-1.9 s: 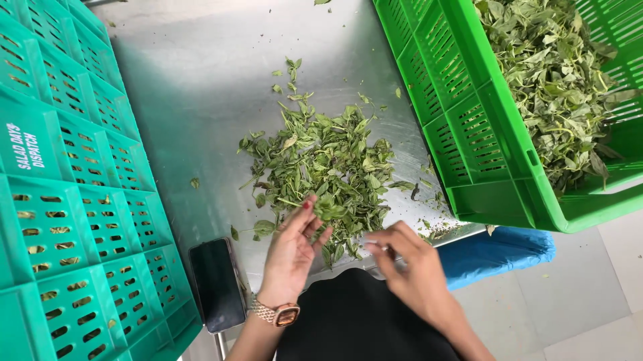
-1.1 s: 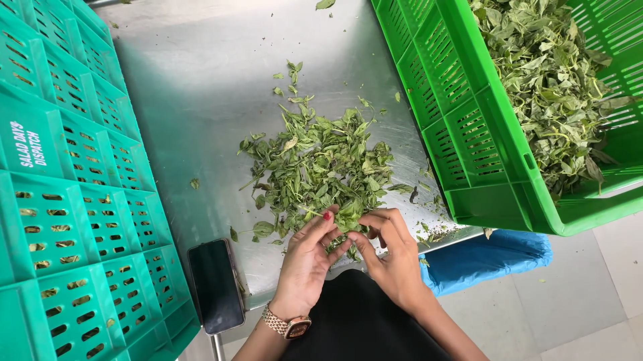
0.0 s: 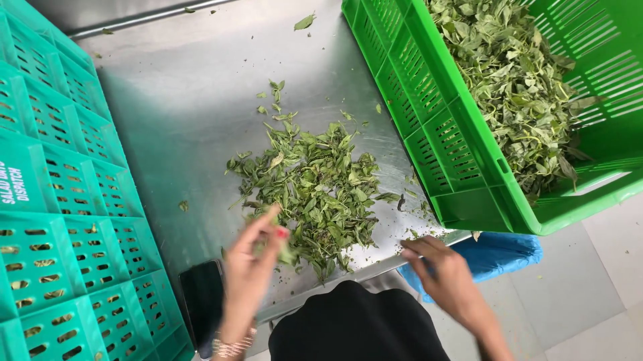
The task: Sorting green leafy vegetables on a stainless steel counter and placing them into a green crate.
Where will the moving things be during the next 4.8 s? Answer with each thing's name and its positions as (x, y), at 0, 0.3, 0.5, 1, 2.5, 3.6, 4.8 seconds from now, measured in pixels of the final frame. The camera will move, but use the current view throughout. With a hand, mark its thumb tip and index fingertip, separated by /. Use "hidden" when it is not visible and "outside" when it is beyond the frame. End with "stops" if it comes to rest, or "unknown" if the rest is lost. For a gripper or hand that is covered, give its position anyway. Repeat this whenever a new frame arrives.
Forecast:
leafy basil sprig: (284, 251) (324, 267) (322, 270) hidden hidden hidden hidden
large branched basil sprig: hidden hidden hidden hidden hidden (283, 159) (327, 215)
left hand: (277, 235)/(279, 219) (320, 246)/(329, 240) (301, 237)/(327, 227) (326, 253)/(304, 211) (304, 240)/(315, 220) (271, 149)/(268, 148) (322, 189)/(323, 188)
right hand: (408, 258)/(402, 247) (327, 260)/(324, 237) (318, 263)/(319, 243) (328, 274)/(327, 269) (469, 214)/(474, 187) (430, 283)/(432, 278) (380, 215)/(370, 218)

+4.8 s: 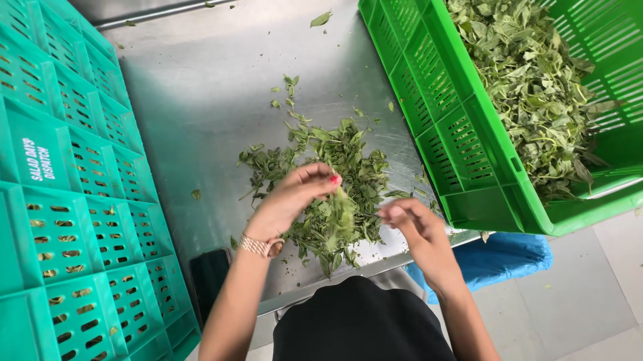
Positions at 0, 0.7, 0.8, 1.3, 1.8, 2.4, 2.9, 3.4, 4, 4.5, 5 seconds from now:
large branched basil sprig: (341, 209) (346, 215) (345, 216) (345, 214) (351, 222) (326, 199) (330, 206) (340, 221) (346, 231) (351, 234) (348, 254)
left hand: (336, 182)/(338, 181) (331, 185)/(325, 187) (334, 185)/(327, 188) (328, 184)/(322, 184) (326, 186)/(325, 185) (305, 179)/(306, 180) (315, 182)/(306, 188) (318, 192)/(310, 199) (310, 199)/(304, 206) (316, 202)/(310, 206) (348, 219)/(340, 218)
right hand: (395, 212)/(384, 214) (371, 240)/(370, 228) (352, 250)/(359, 228) (359, 239)/(364, 227) (378, 257)/(379, 250) (418, 283)/(420, 279) (460, 263)/(461, 243) (354, 239)/(362, 224) (383, 231)/(381, 233) (383, 227)/(384, 230) (364, 233)/(358, 225)

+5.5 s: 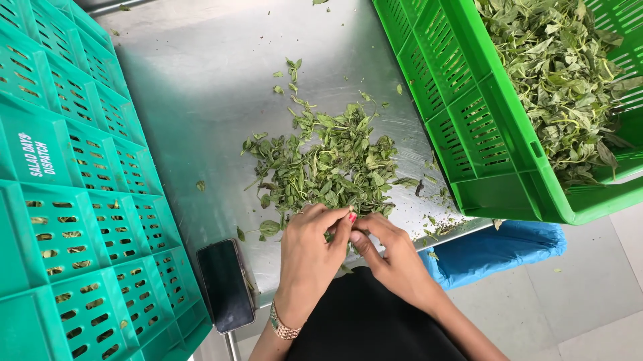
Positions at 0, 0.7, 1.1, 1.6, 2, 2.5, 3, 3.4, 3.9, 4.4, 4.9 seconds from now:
large branched basil sprig: (350, 241) (367, 253) (356, 284) (360, 277) (375, 275) (371, 278) (387, 290) (477, 246) hidden hidden hidden
left hand: (351, 219)/(349, 211) (349, 224)/(353, 218) (347, 228)/(348, 220) (354, 228)/(353, 228) (343, 218)/(354, 219) (337, 221)/(353, 219) (340, 221)/(347, 213) (338, 227)/(348, 225) (348, 255)/(352, 225) (342, 191)/(348, 169) (328, 135)/(330, 125)
right hand: (353, 240)/(351, 230) (378, 219)/(368, 220) (359, 256)/(356, 247) (396, 211)/(395, 213) (368, 245)/(355, 254) (354, 251)/(350, 269) (367, 256)/(378, 277) (498, 210)/(486, 224) (427, 243)/(426, 227) (455, 265)/(463, 265) (458, 251)/(459, 251)

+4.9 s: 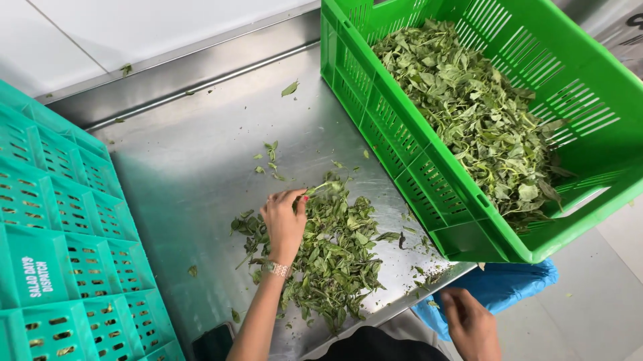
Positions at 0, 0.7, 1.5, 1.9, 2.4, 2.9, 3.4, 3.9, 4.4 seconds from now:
long-stemmed basil sprig: (321, 188) (353, 252) (344, 275) (349, 283) (363, 317) (332, 307) (340, 302) (346, 300) (333, 282)
left hand: (302, 201)/(303, 191) (326, 268)/(328, 265) (338, 277)/(343, 266) (344, 287)/(352, 276) (367, 314)/(370, 311) (321, 278)/(329, 279) (324, 278)/(329, 275) (326, 276)/(333, 274) (335, 283)/(338, 283)
right hand: (445, 295)/(447, 295) (388, 254)/(389, 244) (362, 304)/(363, 290) (371, 281)/(356, 263) (414, 277)/(400, 263) (411, 290)/(410, 285) (346, 291)/(337, 302) (349, 288)/(344, 305) (342, 303)/(346, 321)

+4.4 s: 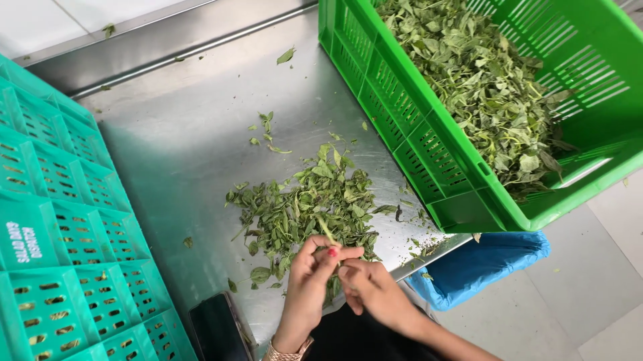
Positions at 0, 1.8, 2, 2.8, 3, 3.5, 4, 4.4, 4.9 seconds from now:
long-stemmed basil sprig: (336, 251) hidden (584, 138) hidden hidden hidden hidden hidden hidden
small basil sprig: hidden hidden hidden hidden (325, 157) (334, 154) (348, 150) (370, 221) (585, 136)
right hand: (344, 270)/(349, 288) (406, 279)/(398, 280) (557, 172)/(567, 161) (408, 276)/(405, 267) (452, 285)/(453, 278) (453, 298)/(453, 287) (420, 274)/(413, 265) (377, 230)/(372, 229) (587, 165)/(593, 164)

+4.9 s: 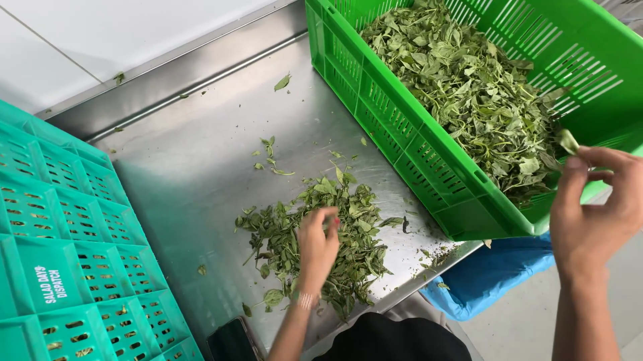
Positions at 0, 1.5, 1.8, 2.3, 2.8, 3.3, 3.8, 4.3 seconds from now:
single basil leaf: (334, 216) (376, 236) (482, 182) hidden hidden hidden hidden hidden
small bunch of basil leaves: hidden (346, 174) (346, 174) (346, 174) (341, 171) (339, 176) (337, 172) (324, 183)
left hand: (336, 222)/(334, 211) (363, 248)/(364, 241) (341, 249)/(343, 243) (338, 236)/(338, 230) (348, 291)/(349, 285) (337, 290)/(340, 285) (325, 287)/(329, 282) (318, 283)/(323, 279)
right hand: (576, 168)/(580, 167) (391, 225)/(384, 224) (504, 187)/(505, 188) (421, 212)/(418, 206) (351, 176)/(349, 171) (344, 174)/(339, 163) (335, 164)/(337, 163) (325, 186)/(323, 183)

